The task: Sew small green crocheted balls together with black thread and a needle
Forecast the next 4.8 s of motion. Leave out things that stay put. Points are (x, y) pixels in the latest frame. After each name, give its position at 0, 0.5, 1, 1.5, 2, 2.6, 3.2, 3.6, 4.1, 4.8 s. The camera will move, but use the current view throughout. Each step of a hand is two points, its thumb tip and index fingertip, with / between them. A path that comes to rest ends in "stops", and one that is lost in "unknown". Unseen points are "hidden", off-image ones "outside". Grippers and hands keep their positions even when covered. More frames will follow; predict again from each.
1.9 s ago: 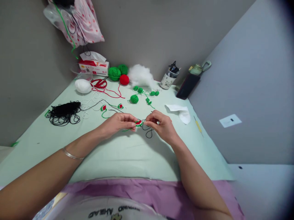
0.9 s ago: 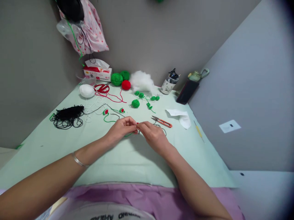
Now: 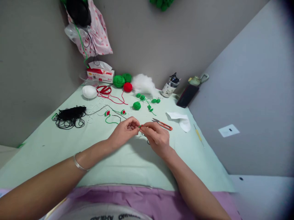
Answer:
crocheted watermelon slice: (140, 127) (132, 121) (126, 116) (130, 115) (136, 120) (137, 123) (138, 125) (139, 126) stops
sewing needle: hidden hidden hidden (217, 108) (141, 126) stops
black sewing thread: hidden (143, 136) (160, 120) (180, 120) (141, 123) hidden hidden hidden hidden hidden
left hand: (142, 130)/(139, 127) (140, 132)/(141, 131) (127, 118)/(132, 115) (131, 113)/(130, 113) (137, 121)/(134, 118) (139, 125)/(136, 122) (140, 126)/(136, 124) (141, 129)/(136, 127) (142, 129)/(139, 128) (139, 128)/(141, 128)
right hand: (144, 129)/(140, 131) (142, 129)/(138, 132) (202, 115)/(199, 118) (213, 111)/(212, 111) (144, 129)/(141, 131) stops

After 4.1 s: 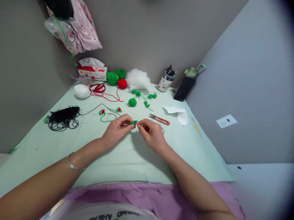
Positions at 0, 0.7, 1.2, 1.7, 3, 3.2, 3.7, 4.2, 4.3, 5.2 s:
crocheted watermelon slice: (134, 123) (135, 123) (137, 126) (133, 123) (131, 122) (128, 119) (136, 125) (139, 124) (138, 124) (135, 124)
sewing needle: (137, 123) (137, 124) (144, 124) (138, 128) (206, 112) (214, 112) hidden hidden hidden (140, 124)
black sewing thread: hidden hidden (142, 129) (139, 139) (170, 118) (168, 117) (142, 131) stops
left hand: (136, 125)/(133, 125) (134, 124)/(136, 125) (132, 127)/(139, 127) (131, 125)/(136, 123) (131, 123)/(131, 120) (129, 119)/(128, 116) (136, 124)/(134, 123) (138, 124)/(137, 124) (138, 125)/(136, 126) (136, 125)/(133, 126)
right hand: (140, 126)/(138, 129) (140, 124)/(138, 127) (145, 123)/(144, 123) (138, 129)/(138, 131) (213, 106)/(209, 105) (214, 108)/(213, 108) (143, 125)/(136, 121) (141, 122)/(140, 125) (141, 121)/(139, 125) (145, 122)/(142, 125)

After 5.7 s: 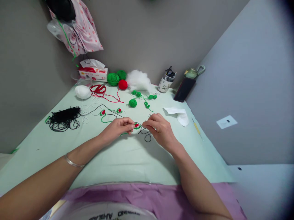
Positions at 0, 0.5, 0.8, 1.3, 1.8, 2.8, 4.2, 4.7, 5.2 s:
crocheted watermelon slice: (137, 126) (138, 130) (138, 129) (139, 133) (139, 134) (136, 130) (139, 130) (135, 134) (131, 138)
sewing needle: (142, 126) (141, 128) (142, 128) (142, 131) (142, 132) hidden (131, 146) hidden hidden
black sewing thread: (143, 131) (144, 132) (143, 133) (143, 127) (142, 127) hidden (140, 139) (138, 139) (146, 139)
left hand: (137, 126)/(135, 128) (138, 129)/(137, 131) (137, 129)/(135, 131) (139, 132)/(139, 134) (138, 132)/(139, 135) (138, 127)/(136, 129) (138, 129)/(135, 132) (137, 128)/(134, 133) (139, 129)/(135, 137)
right hand: (147, 123)/(143, 128) (145, 127)/(142, 130) (147, 126)/(143, 131) (144, 132)/(141, 133) (143, 132)/(141, 134) (141, 128)/(137, 130) (133, 157)/(127, 157) (140, 129)/(136, 131) (140, 137)/(132, 137)

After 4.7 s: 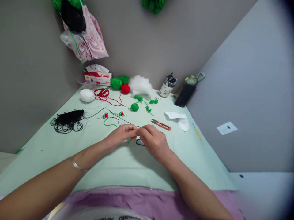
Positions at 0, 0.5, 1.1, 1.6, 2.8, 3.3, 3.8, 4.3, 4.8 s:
crocheted watermelon slice: (137, 138) (133, 142) (121, 115) (120, 112) (134, 124) stops
orange thread snips: (161, 125) (161, 125) (161, 125) (161, 125) (148, 124) (144, 128) stops
black sewing thread: (140, 142) (147, 143) (141, 141) hidden (140, 152) stops
left hand: (139, 132)/(136, 137) (141, 133)/(137, 141) (122, 112)/(119, 116) (122, 110)/(120, 114) (135, 124)/(132, 126) stops
right hand: (142, 133)/(138, 135) (142, 141)/(134, 140) (149, 167)/(148, 173) unknown

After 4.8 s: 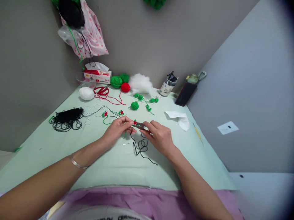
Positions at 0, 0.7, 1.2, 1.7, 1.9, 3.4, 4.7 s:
orange thread snips: (143, 127) (143, 128) (143, 128) (143, 128) (142, 129) (147, 124) (162, 130)
sewing needle: (126, 144) (126, 144) (126, 144) (126, 144) (126, 144) (126, 144) (139, 127)
left hand: (136, 121)/(133, 125) (135, 121)/(133, 126) (136, 122)/(134, 126) (136, 121)/(134, 126) (136, 122)/(134, 127) (136, 123)/(135, 127) (131, 119)/(133, 117)
right hand: (142, 128)/(144, 127) (140, 129)/(142, 127) (141, 130)/(142, 128) (141, 130)/(142, 129) (140, 129)/(142, 129) (143, 127)/(144, 125) (140, 129)/(139, 130)

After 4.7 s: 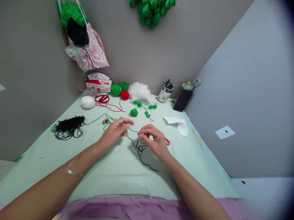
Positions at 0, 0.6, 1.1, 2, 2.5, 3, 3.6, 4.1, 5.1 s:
sewing needle: (138, 134) (195, 113) (193, 119) (206, 117) (174, 114) (157, 101) hidden hidden (145, 96)
black sewing thread: (140, 153) (155, 123) (162, 121) (178, 153) (169, 159) (169, 144) (169, 144) (166, 144) (158, 127)
long black yarn strand: (142, 147) (142, 147) (142, 147) (144, 124) (91, 111) (84, 112) stops
small green crocheted ball: (139, 104) (139, 104) (139, 104) (139, 104) (139, 104) (139, 104) (142, 105) (133, 128) (136, 105)
small green crocheted ball: (151, 107) (151, 107) (151, 107) (151, 107) (151, 107) (151, 107) (149, 111) (142, 126) (133, 113)
small green crocheted ball: (155, 106) (155, 106) (155, 106) (155, 106) (155, 106) (155, 106) (151, 110) (147, 123) (141, 113)
left hand: (131, 126)/(132, 124) (126, 122)/(124, 125) (121, 120)/(119, 123) (133, 116)/(131, 118) (98, 90)/(101, 87) unknown
right hand: (139, 135)/(138, 137) (192, 114)/(195, 118) (197, 115)/(199, 119) (203, 117)/(205, 120) (175, 115)/(174, 116) (159, 104)/(156, 104) (147, 112)/(149, 112) (148, 125)/(143, 120) (149, 101)/(148, 98)

